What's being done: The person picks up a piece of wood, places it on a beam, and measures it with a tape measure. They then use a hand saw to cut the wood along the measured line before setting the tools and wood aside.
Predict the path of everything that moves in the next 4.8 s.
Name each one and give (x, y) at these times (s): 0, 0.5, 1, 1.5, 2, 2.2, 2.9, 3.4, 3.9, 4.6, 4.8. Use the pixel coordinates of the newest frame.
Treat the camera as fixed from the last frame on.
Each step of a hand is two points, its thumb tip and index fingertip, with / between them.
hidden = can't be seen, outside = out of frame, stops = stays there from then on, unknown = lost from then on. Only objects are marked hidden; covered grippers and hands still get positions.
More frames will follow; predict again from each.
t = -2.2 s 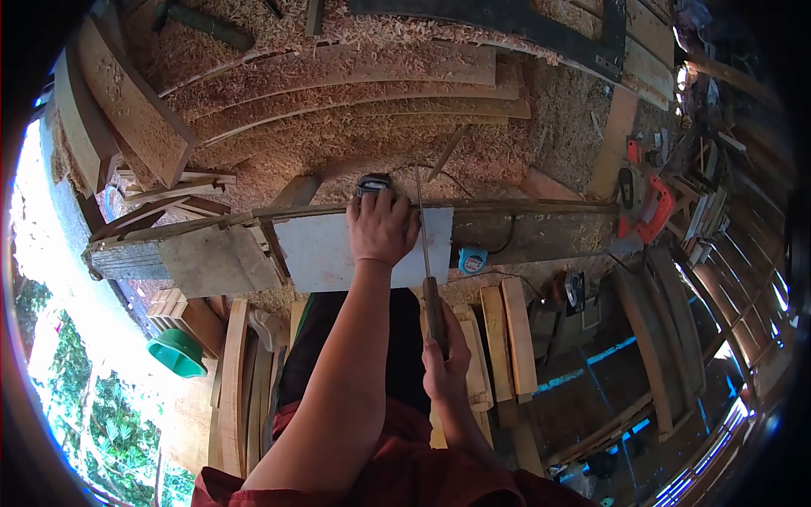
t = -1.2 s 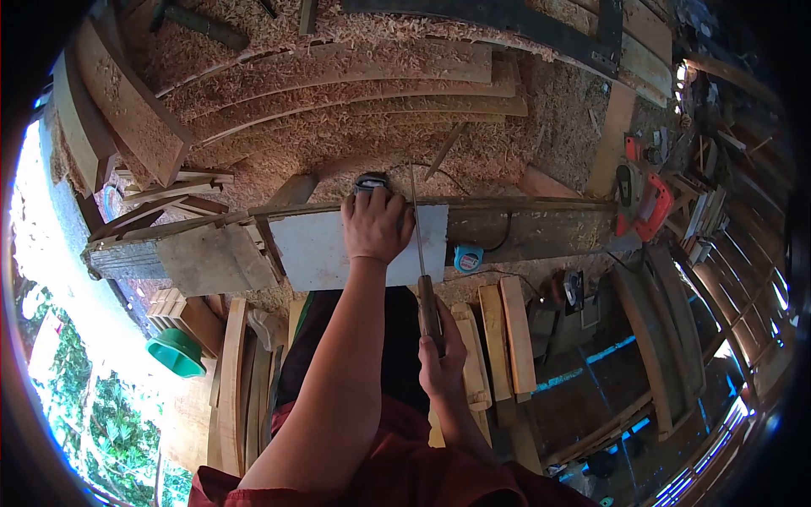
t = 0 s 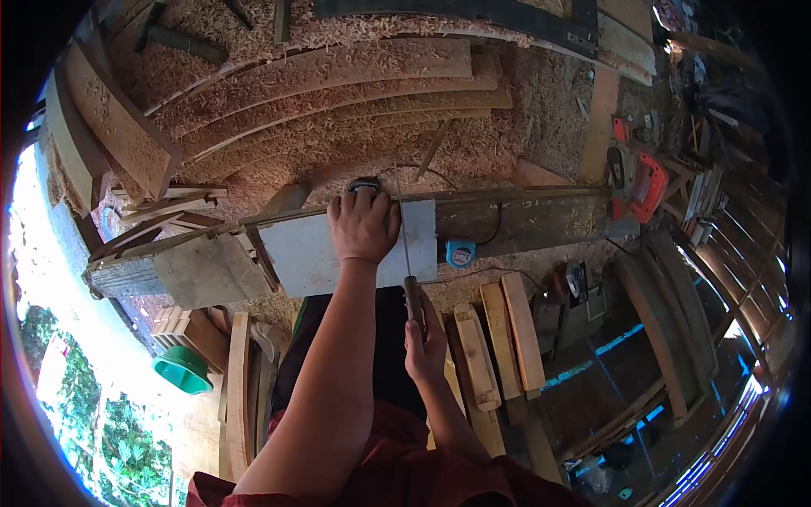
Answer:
hand saw with wooden handle: (408, 266) (408, 257) (408, 251) (408, 240) (405, 236) (404, 233) (440, 248) (461, 206) (464, 39) (404, 3) (421, 23)
white rectangular board: (348, 248) (348, 247) (348, 250) (349, 250) (349, 249) (347, 248) (348, 248) (327, 168) outside (379, 5) (392, 23)
left hand: (392, 207)/(382, 205) (392, 206)/(382, 203) (391, 207)/(382, 198) (392, 207)/(382, 197) (391, 207)/(382, 198) (390, 208)/(381, 199) (385, 205)/(375, 205) (261, 125)/(261, 120) outside outside (330, 14)/outside
right hand: (409, 320)/(421, 293) (410, 314)/(417, 290) (407, 306)/(418, 277) (407, 295)/(421, 265) (407, 292)/(416, 264) (405, 288)/(416, 259) (436, 303)/(454, 273) (454, 278)/(470, 239) (457, 110)/(485, 74) (392, 71)/(422, 20) (425, 113)/(457, 56)

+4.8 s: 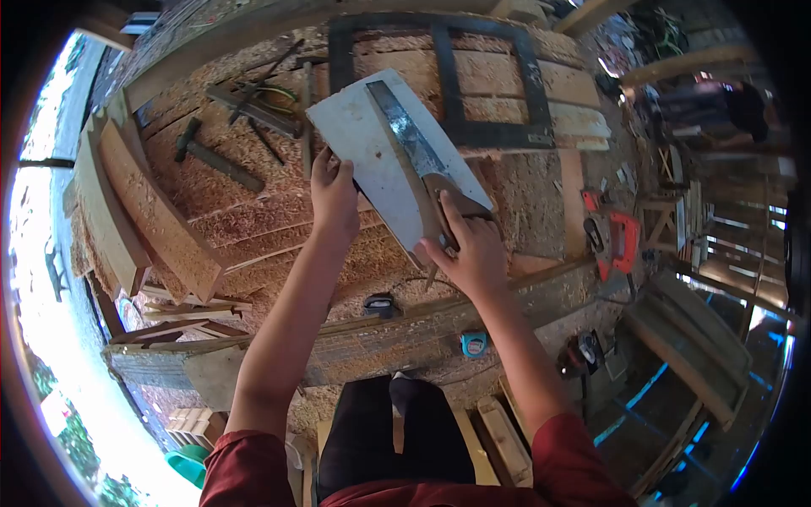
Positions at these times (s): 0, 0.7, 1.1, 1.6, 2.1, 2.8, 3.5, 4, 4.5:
hand saw with wooden handle: (417, 162) (548, 291) stops
white rectangular board: (394, 161) (524, 284) (524, 289) (536, 286) stops
worn plywood panel, brown and white sides: (218, 376) (218, 376) (218, 376) (218, 376) (230, 383) (415, 388) (481, 199) (392, 117) (392, 117)
left hand: (351, 160)/(339, 145) (508, 286)/(492, 236) (495, 306)/(488, 280) (266, 398)/(257, 389) (213, 394)/(196, 396) (284, 359)/(306, 326) (323, 237)/(355, 207) (223, 385)/(230, 356) (215, 425)/(216, 412)
right hand: (431, 236)/(448, 190) (538, 343)/(558, 324) (534, 339)/(551, 321) (384, 391)/(388, 368) (271, 383)/(280, 361) (531, 390)/(507, 373) (512, 262)/(524, 240) (427, 203)/(425, 189) (256, 425)/(247, 415)

